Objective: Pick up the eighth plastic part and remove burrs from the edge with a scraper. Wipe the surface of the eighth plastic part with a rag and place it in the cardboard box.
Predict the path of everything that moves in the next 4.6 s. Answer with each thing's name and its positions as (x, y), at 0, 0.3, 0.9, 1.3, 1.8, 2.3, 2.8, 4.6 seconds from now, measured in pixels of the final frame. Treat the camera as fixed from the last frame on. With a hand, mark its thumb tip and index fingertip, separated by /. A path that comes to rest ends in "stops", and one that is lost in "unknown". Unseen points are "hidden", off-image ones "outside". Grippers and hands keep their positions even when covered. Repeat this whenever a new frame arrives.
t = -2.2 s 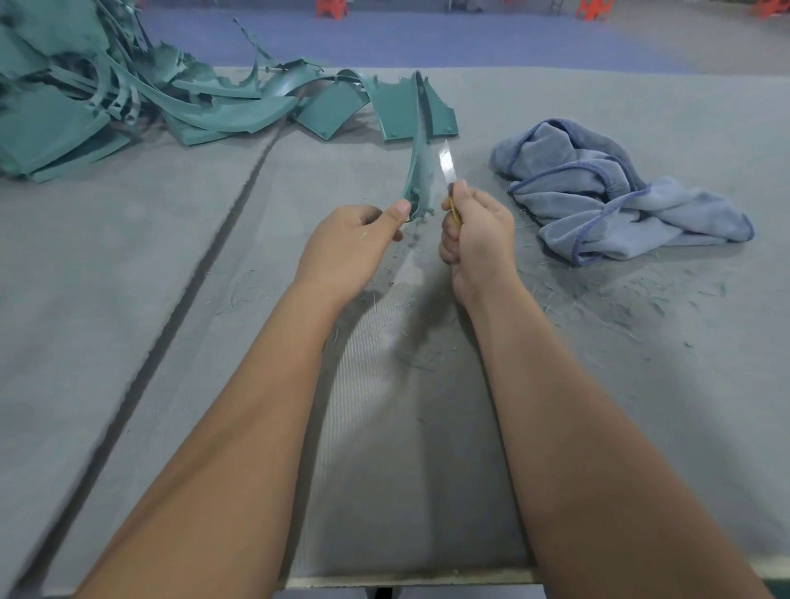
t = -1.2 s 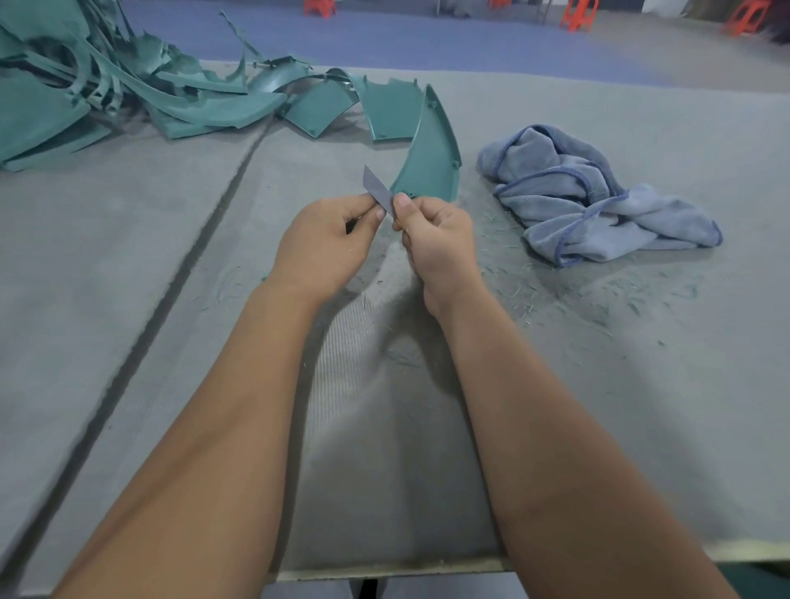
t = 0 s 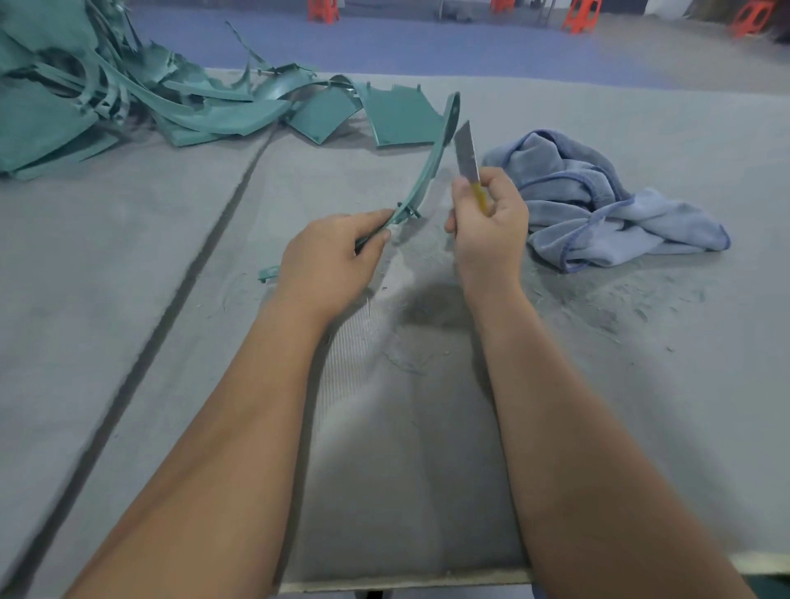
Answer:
green plastic part with a long thin arm: (431, 167) (439, 171) (435, 153) (428, 154) (368, 112) (417, 175) (404, 166) (394, 139)
yellow-handled scraper knife: (474, 177) (461, 154) (423, 181) (415, 194) (433, 255) stops
blue-grey rag: (590, 207) (590, 207) (590, 207) (590, 207) (590, 207) (595, 194) (542, 211) (538, 207)
left hand: (382, 228)/(397, 207) (392, 236)/(400, 214) (386, 226)/(398, 207) (383, 220)/(395, 207) (310, 165)/(316, 207) (357, 192)/(354, 217) (351, 191)/(350, 217) (334, 177)/(337, 199)
right hand: (465, 176)/(453, 188) (476, 159)/(462, 179) (442, 180)/(430, 197) (430, 192)/(422, 215) (442, 214)/(447, 234) (525, 200)/(545, 171) (495, 209)/(504, 251) (545, 154)/(549, 172)

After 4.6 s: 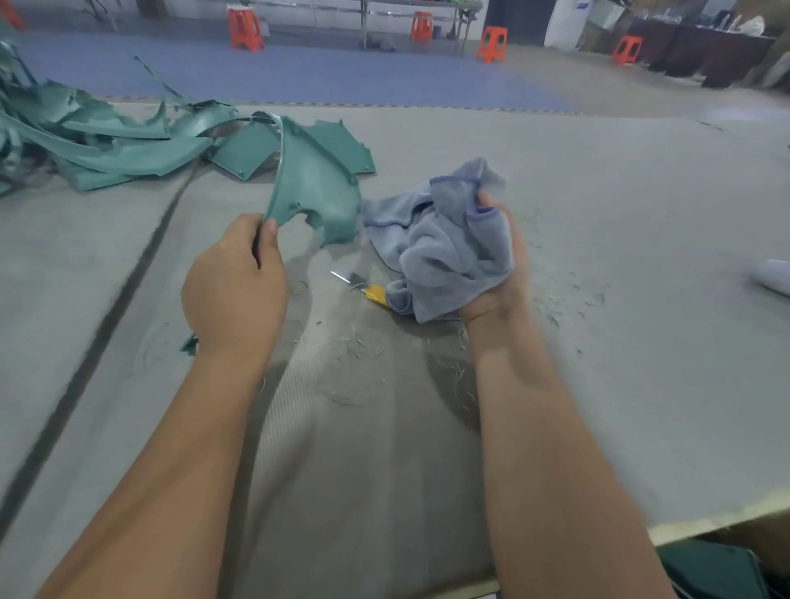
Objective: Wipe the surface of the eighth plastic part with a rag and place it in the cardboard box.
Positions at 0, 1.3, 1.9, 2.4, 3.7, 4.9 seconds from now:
green plastic part with a long thin arm: (314, 182) (330, 235) (324, 206) (373, 204) (291, 290) (270, 296)
blue-grey rag: (444, 243) (428, 241) (421, 255) (442, 253) (422, 254) (403, 256)
left hand: (257, 221)/(263, 241) (273, 259)/(246, 268) (279, 237)/(256, 263) (304, 251)/(294, 283) (227, 236)/(245, 254) (192, 237)/(269, 214)
right hand: (449, 193)/(455, 207) (393, 191)/(396, 199) (351, 229)/(381, 221) (436, 225)/(429, 220) (328, 249)/(352, 239) (261, 279)/(320, 243)

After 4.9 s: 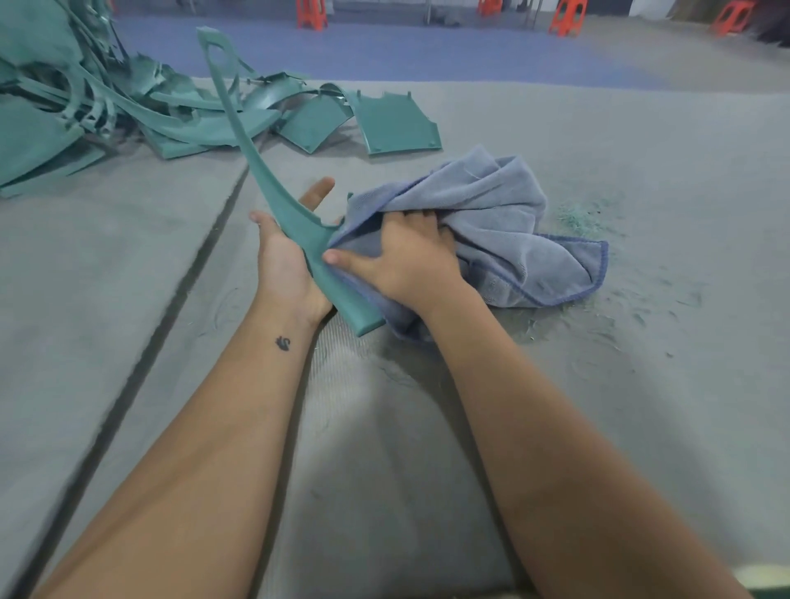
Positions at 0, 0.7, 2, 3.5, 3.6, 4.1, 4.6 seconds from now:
green plastic part with a long thin arm: (331, 269) (355, 278) (352, 259) (375, 203) (380, 212) (380, 184) (342, 250)
blue-grey rag: (475, 235) (479, 238) (492, 242) (494, 241) (499, 245) (484, 231) (491, 241)
left hand: (261, 204)/(336, 184) (326, 195)/(346, 212) (288, 180)/(317, 211) (362, 216)/(364, 200) (360, 218)/(358, 202) (292, 177)/(334, 179) (321, 218)/(371, 195)
right hand: (325, 251)/(383, 219) (382, 211)/(378, 210) (395, 209)/(395, 219) (467, 163)/(439, 183) (468, 166)/(464, 187) (415, 155)/(406, 170) (395, 192)/(440, 175)

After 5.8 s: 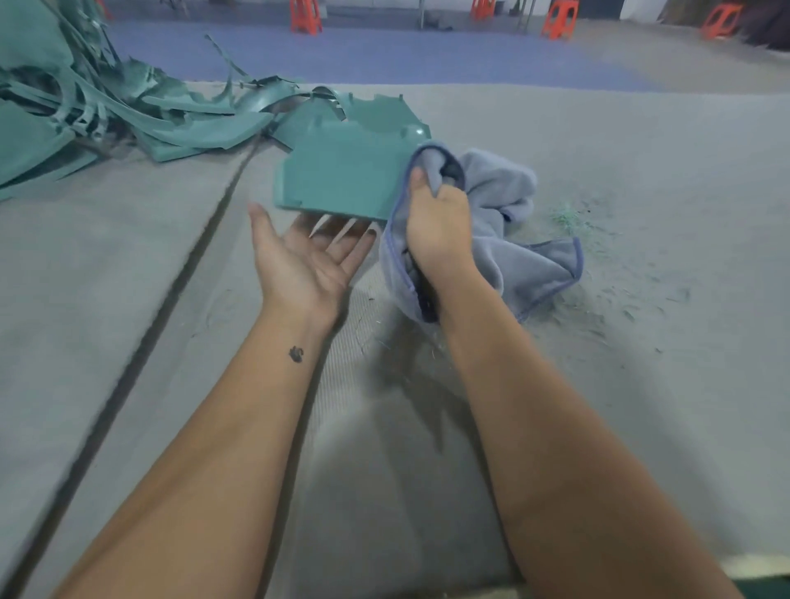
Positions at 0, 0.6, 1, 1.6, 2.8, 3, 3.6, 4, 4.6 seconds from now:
green plastic part with a long thin arm: (349, 173) (345, 192) (359, 208) (346, 201) (288, 198) (287, 205) (294, 215) (346, 192) (371, 185)
blue-grey rag: (479, 232) (479, 241) (503, 238) (490, 240) (491, 241) (501, 241) (501, 239) (479, 236) (493, 238)
left hand: (265, 193)/(332, 186) (336, 208)/(335, 190) (335, 218)/(348, 198) (332, 214)/(337, 193) (233, 182)/(255, 167) (233, 183)/(255, 167) (239, 198)/(255, 190) (327, 214)/(310, 191) (341, 203)/(338, 193)
right hand: (416, 164)/(417, 184) (421, 171)/(408, 202) (481, 170)/(449, 194) (440, 182)/(427, 198) (453, 174)/(451, 194) (497, 169)/(474, 189) (508, 166)/(468, 188) (400, 185)/(394, 203) (425, 174)/(414, 199)

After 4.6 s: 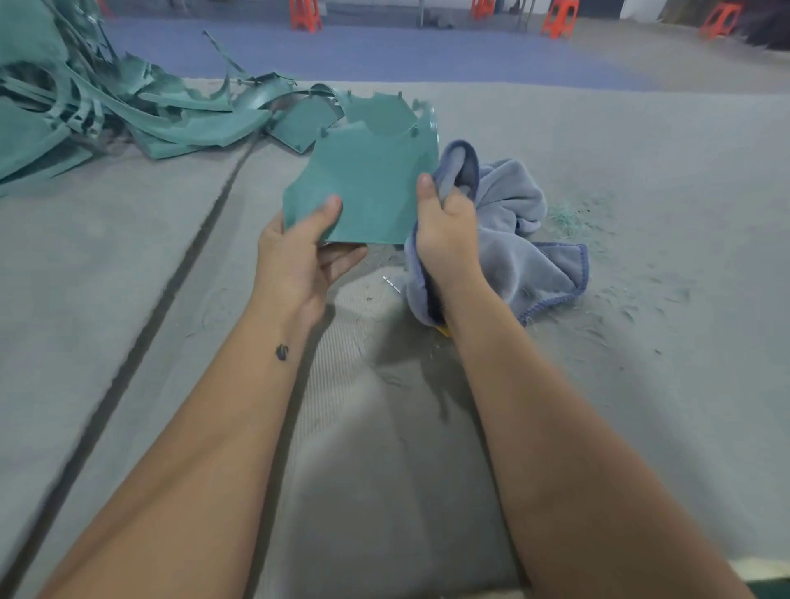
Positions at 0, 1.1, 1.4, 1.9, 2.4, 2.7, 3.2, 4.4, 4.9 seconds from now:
green plastic part with a long thin arm: (368, 183) (318, 162) (340, 162) (356, 205) (340, 183) (313, 169) (310, 189) (281, 201) (380, 220)
blue-grey rag: (491, 237) (465, 247) (480, 240) (483, 236) (456, 234) (418, 236) (450, 237) (493, 232) (502, 206)
left hand: (338, 201)/(335, 191) (328, 204)/(338, 189) (350, 207)/(358, 187) (346, 220)/(359, 206) (330, 190)/(364, 199) (252, 190)/(327, 191) (307, 200)/(333, 195) (238, 194)/(263, 184) (333, 200)/(351, 199)
right hand: (423, 173)/(411, 197) (365, 227)/(397, 250) (401, 201)/(420, 220) (421, 174)/(412, 169) (370, 177)/(360, 189) (298, 254)/(293, 234) (355, 225)/(362, 213) (434, 184)/(448, 180) (453, 253)/(429, 226)

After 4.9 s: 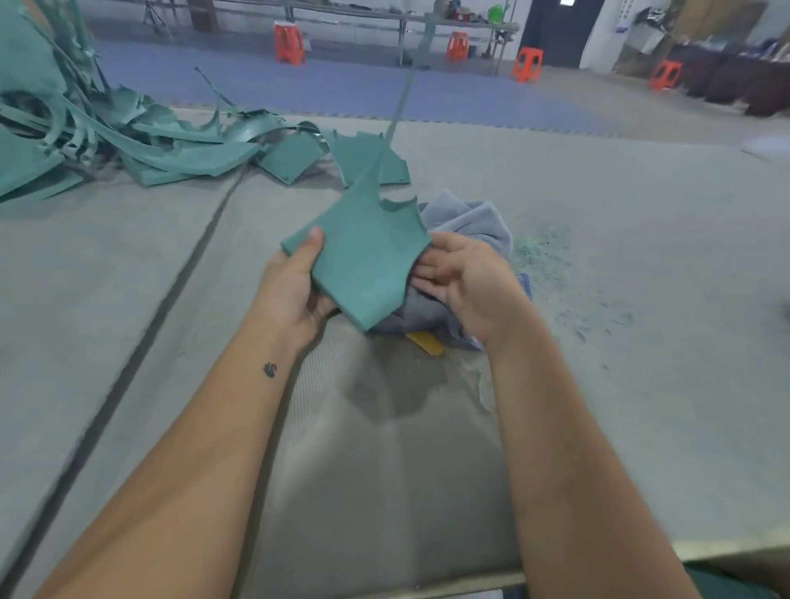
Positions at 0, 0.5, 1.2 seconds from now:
green plastic part with a long thin arm: (364, 249) (449, 287) outside
left hand: (322, 231)/(338, 230) (404, 263)/(416, 254) outside
right hand: (429, 279)/(407, 255) (562, 264)/(554, 266) outside

